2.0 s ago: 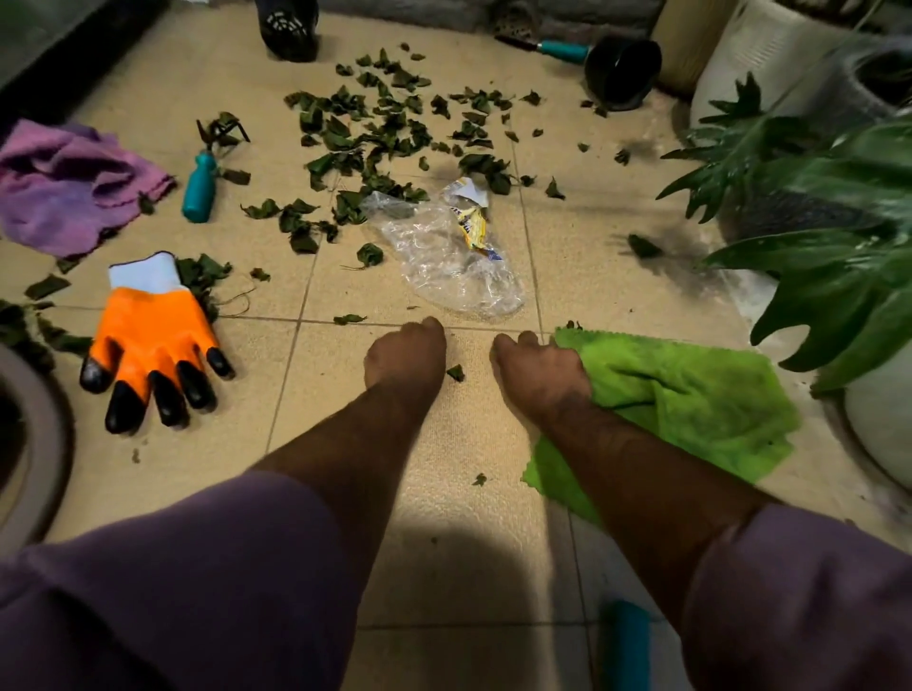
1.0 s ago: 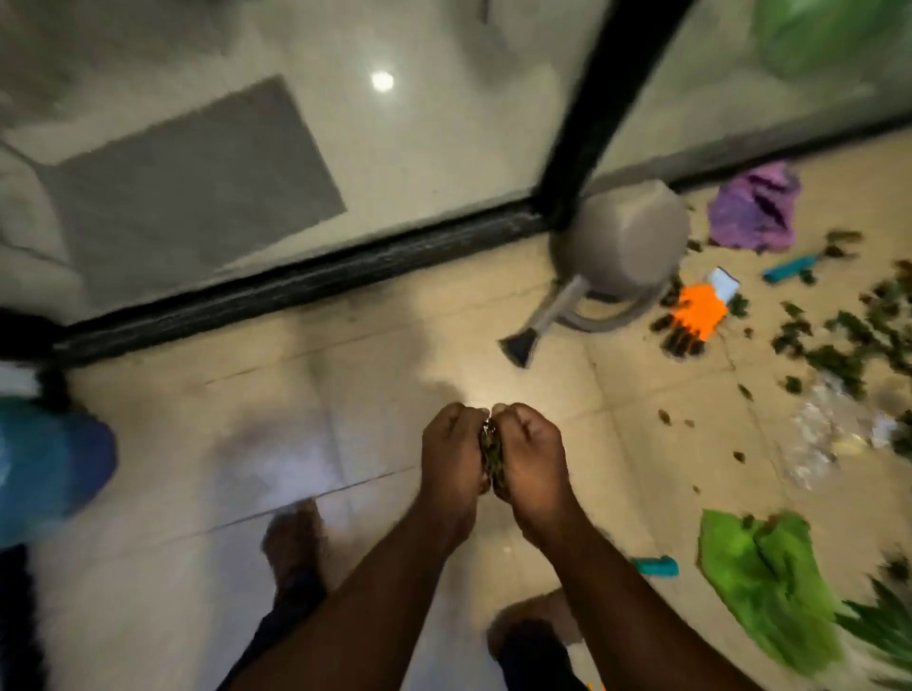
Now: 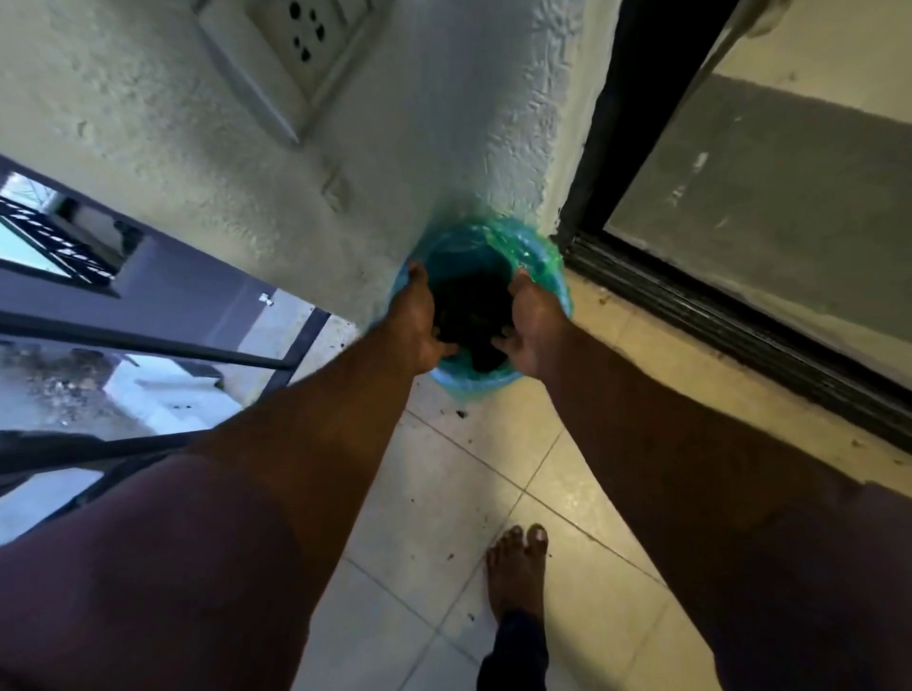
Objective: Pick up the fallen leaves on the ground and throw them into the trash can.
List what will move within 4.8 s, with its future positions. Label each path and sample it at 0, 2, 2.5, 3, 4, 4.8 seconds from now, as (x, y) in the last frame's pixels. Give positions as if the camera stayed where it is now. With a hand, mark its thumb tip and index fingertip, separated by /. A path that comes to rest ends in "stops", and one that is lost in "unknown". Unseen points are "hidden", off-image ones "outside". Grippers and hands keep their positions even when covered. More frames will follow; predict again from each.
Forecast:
right hand: (518, 269)/(496, 281) outside outside outside outside outside

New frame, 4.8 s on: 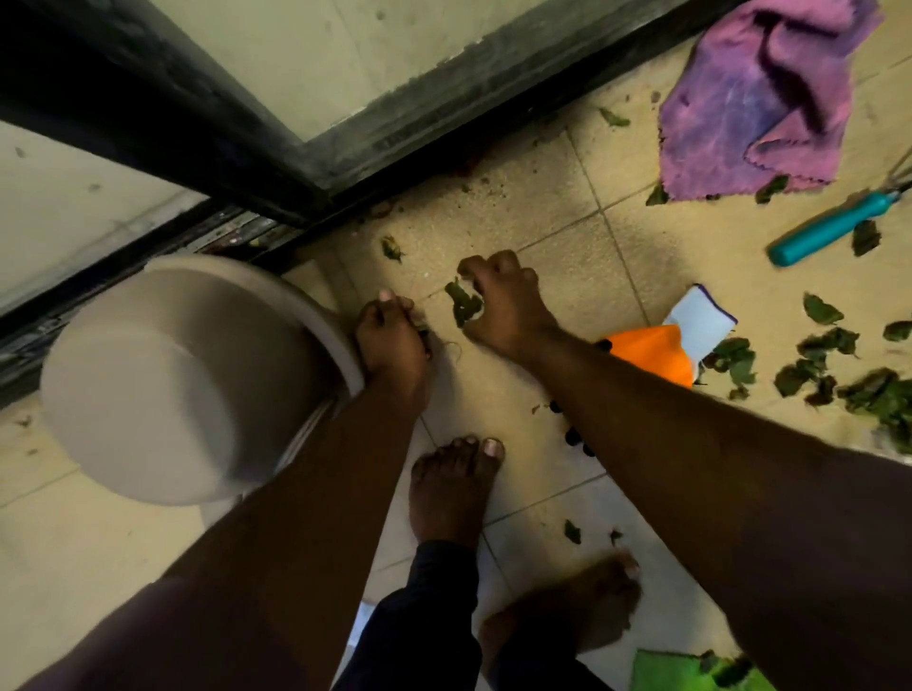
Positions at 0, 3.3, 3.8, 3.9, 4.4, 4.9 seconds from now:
second bunch of fallen leaves: (422, 336) outside (702, 623) (693, 616) (648, 584) (660, 587)
left hand: (385, 292)/(412, 304) outside (714, 619)/(738, 599) (702, 614)/(730, 586) (651, 595)/(643, 574) (567, 528)/(575, 516)

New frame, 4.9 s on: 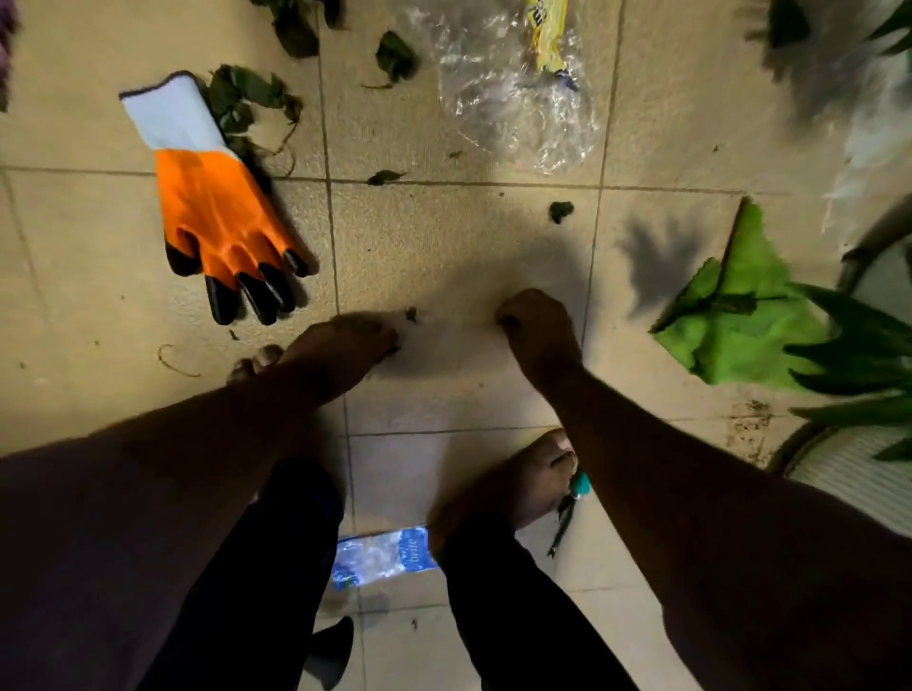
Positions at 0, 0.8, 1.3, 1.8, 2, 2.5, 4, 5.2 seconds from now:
orange gardening glove: (214, 202) (214, 202) (214, 202) (234, 212) (138, 220) (13, 253) stops
second bunch of fallen leaves: (428, 315) (429, 305) (219, 262) hidden hidden hidden (252, 225) outside
left hand: (380, 357)/(390, 337) (430, 271)/(447, 284) (200, 204)/(186, 222) (105, 203)/(115, 224) outside/(8, 236) outside/(60, 237) (191, 156)/(227, 199) outside
right hand: (508, 315)/(502, 313) (462, 263)/(467, 247) (274, 190)/(266, 170) (253, 223)/(268, 218) (132, 276)/(117, 277) (208, 245)/(185, 128) (322, 197)/(318, 157) (238, 40)/outside

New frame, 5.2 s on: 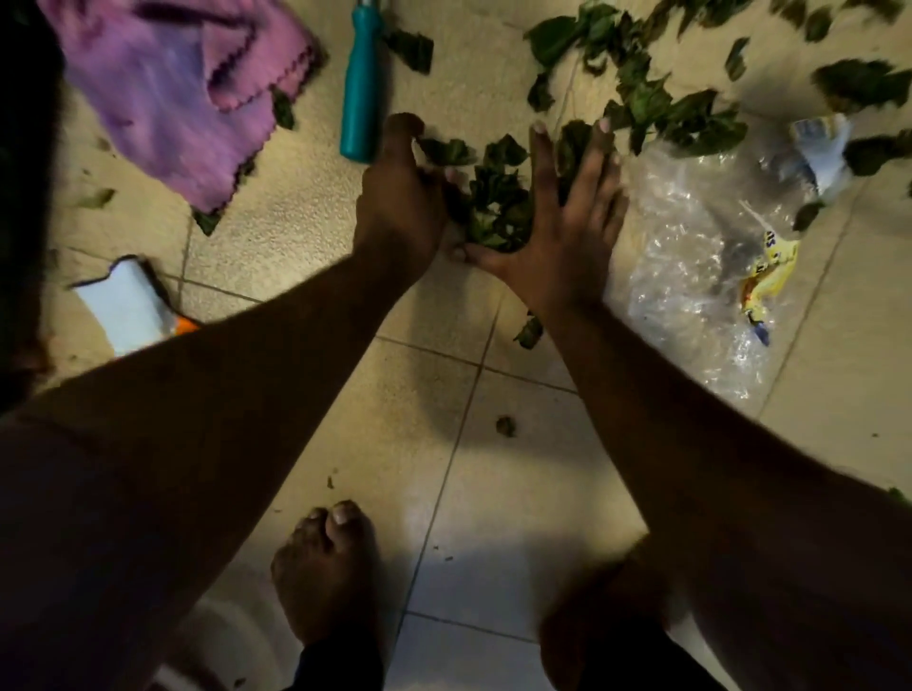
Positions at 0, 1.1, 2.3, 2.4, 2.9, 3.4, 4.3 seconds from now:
second bunch of fallen leaves: (494, 199) (535, 374) outside outside outside outside hidden
left hand: (438, 165)/(429, 132) (430, 256)/(449, 330) outside outside outside outside unknown
right hand: (453, 240)/(543, 133) (591, 264)/(582, 312) unknown

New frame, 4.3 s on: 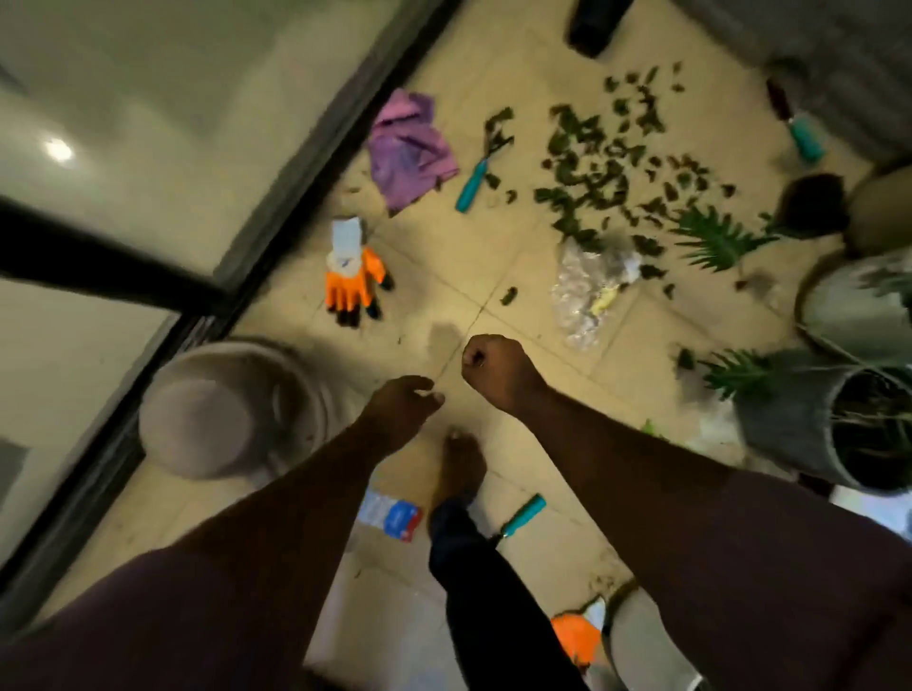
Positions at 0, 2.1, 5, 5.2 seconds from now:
third bunch of fallen leaves: (641, 185) (641, 185) hidden (681, 191)
left hand: (444, 394)/(436, 389) (674, 298)/(679, 271) unknown
right hand: (470, 374)/(466, 375) (666, 349)/(650, 356) unknown

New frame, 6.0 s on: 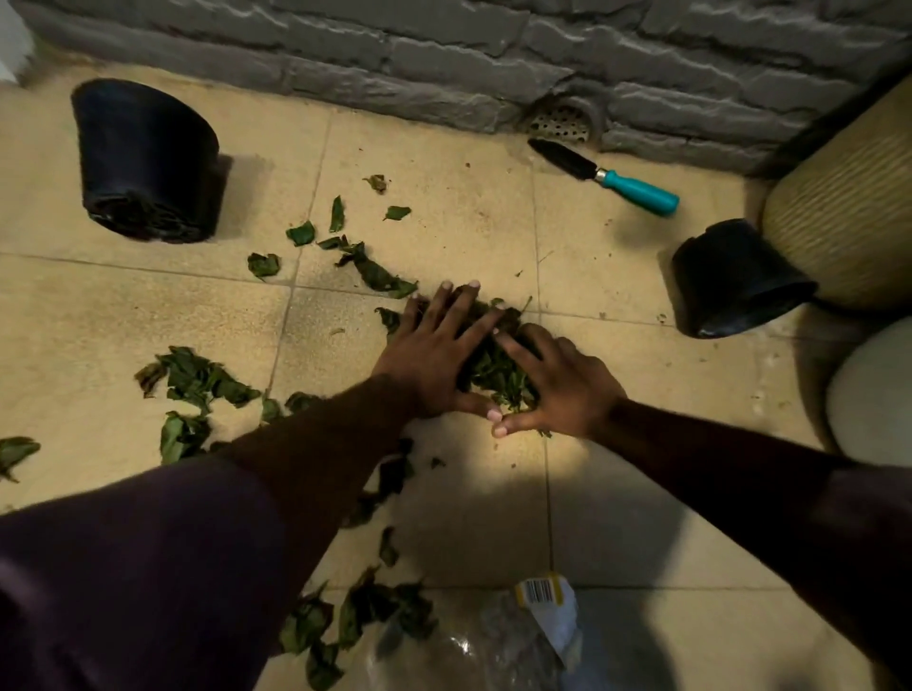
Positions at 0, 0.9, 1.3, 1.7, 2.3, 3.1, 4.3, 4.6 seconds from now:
third bunch of fallen leaves: (494, 363) (53, 343) hidden hidden hidden hidden hidden hidden
left hand: (504, 414)/(498, 302) (144, 145)/(186, 320) unknown
right hand: (495, 433)/(500, 329) (245, 268)/(228, 340) unknown

